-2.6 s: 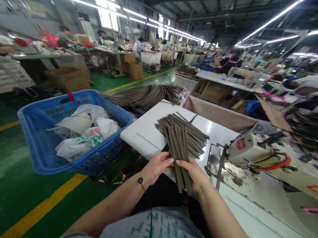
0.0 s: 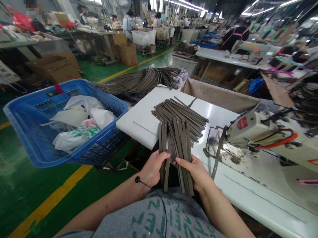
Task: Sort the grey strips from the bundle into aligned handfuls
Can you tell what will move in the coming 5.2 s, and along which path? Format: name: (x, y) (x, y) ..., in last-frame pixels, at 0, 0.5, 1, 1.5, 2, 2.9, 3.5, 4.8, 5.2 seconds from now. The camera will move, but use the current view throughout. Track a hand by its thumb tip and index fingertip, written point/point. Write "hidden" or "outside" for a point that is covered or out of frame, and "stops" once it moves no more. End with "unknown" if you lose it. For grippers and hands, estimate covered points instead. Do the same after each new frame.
left hand: (171, 155)/(170, 155) (177, 156)/(173, 157) (172, 156)/(170, 154) (179, 159)/(174, 158) (175, 155)/(173, 155) (177, 155)/(173, 158) (176, 155)/(174, 155) (179, 158)/(175, 160) (179, 158)/(178, 158)
right hand: (177, 158)/(177, 157) (176, 160)/(176, 154) (178, 160)/(178, 159) (172, 164)/(175, 157) (179, 160)/(177, 158) (176, 161)/(177, 158) (177, 162)/(176, 157) (179, 165)/(176, 166) (179, 163)/(177, 160)

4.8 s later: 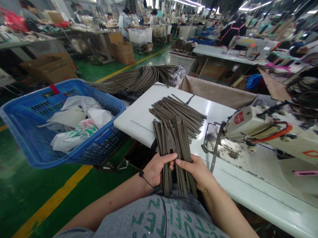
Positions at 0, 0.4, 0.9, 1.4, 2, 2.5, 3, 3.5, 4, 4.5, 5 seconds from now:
bundle of grey strips: (173, 153) (173, 155) (174, 153) (172, 154) (171, 154) (171, 155) (171, 155) (170, 156) (170, 155) (164, 153) (152, 145)
left hand: (177, 155)/(173, 157) (177, 154)/(176, 154) (174, 154)/(176, 149) (176, 154)/(175, 156) (176, 155)/(174, 155) (177, 154)/(174, 155) (178, 156)/(175, 155) (180, 156)/(178, 155) (178, 156)/(179, 155) (175, 156)/(172, 153) (163, 143)/(160, 142)
right hand: (177, 161)/(174, 162) (177, 159)/(175, 157) (179, 155)/(177, 156) (178, 156)/(175, 154) (177, 158)/(176, 157) (178, 160)/(177, 156) (178, 159)/(178, 161) (175, 161)/(174, 162) (179, 156)/(174, 154) (183, 144)/(179, 141) (181, 138)/(179, 138)

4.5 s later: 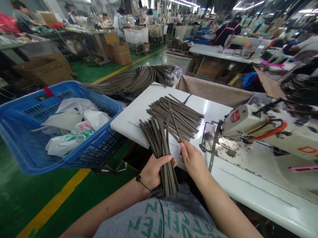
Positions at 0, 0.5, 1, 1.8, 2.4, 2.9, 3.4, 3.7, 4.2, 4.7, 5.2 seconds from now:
bundle of grey strips: (161, 154) (150, 146) (151, 144) (150, 146) (150, 147) (149, 147) (150, 146) (153, 145) (151, 144) (151, 144) (154, 142)
left hand: (173, 156)/(170, 153) (160, 143)/(157, 142) (160, 141)/(158, 140) (157, 141)/(155, 142) (158, 142)/(155, 141) (157, 142)/(155, 142) (159, 142)/(156, 142) (158, 139)/(161, 139) (157, 139)/(156, 137) (160, 139)/(158, 138) (159, 135)/(160, 135)
right hand: (181, 144)/(177, 141) (179, 138)/(176, 138) (170, 134)/(172, 134) (175, 135)/(174, 132) (175, 137)/(175, 135) (173, 135)/(173, 136) (175, 138)/(173, 136) (170, 142)/(168, 140) (181, 124)/(184, 117) (178, 127)/(178, 129) (171, 139)/(170, 140)

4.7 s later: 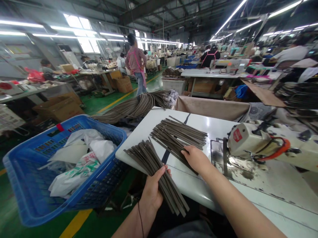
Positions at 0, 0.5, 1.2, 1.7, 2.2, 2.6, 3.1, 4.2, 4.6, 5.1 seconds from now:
right hand: (183, 150)/(182, 152) (177, 166)/(176, 166) (183, 155)/(183, 154) (183, 157)/(183, 159) (183, 150)/(182, 150) (186, 148)/(184, 146) (186, 146)/(186, 142) (183, 152)/(186, 150) (185, 152)/(186, 153) (180, 152)/(183, 150)

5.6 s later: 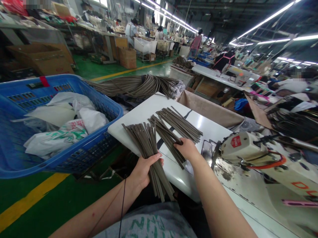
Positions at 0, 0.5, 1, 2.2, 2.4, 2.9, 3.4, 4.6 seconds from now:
bundle of grey strips: (151, 158) (151, 158) (151, 159) (153, 158) (153, 159) (154, 158) (154, 159) (170, 157)
left hand: (161, 155)/(158, 152) (161, 155)/(159, 153) (161, 155)/(158, 152) (162, 156)/(158, 152) (162, 156)/(158, 152) (163, 155)/(159, 152) (162, 153)/(159, 152) (169, 157)/(166, 152)
right hand: (176, 144)/(177, 146) (174, 147)/(176, 146) (178, 144)/(178, 145) (172, 149)/(177, 143) (172, 150)/(182, 136) (173, 150)/(176, 145) (177, 148)/(174, 147) (163, 201)/(177, 168)

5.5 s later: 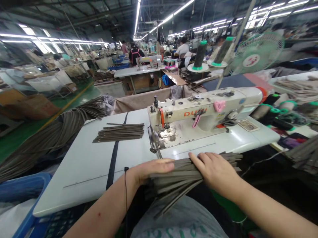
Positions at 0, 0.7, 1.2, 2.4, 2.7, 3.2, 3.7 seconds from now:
bundle of grey strips: (186, 173) (199, 131) (148, 155) stops
smaller bunch of grey strips: (120, 133) (120, 133) (120, 133) (118, 141) (119, 144) (118, 145) (131, 172)
left hand: (174, 167)/(177, 163) (157, 173)/(167, 179) (124, 174)/(131, 172) (120, 172)/(124, 167) (119, 172)/(125, 167) (119, 173)/(125, 167) (121, 177)/(125, 173)
right hand: (200, 164)/(189, 154) (184, 130)/(196, 122) (173, 144)/(181, 139) (127, 147)/(126, 140) (128, 149)/(127, 143) (128, 151)/(125, 150) (124, 178)/(127, 178)

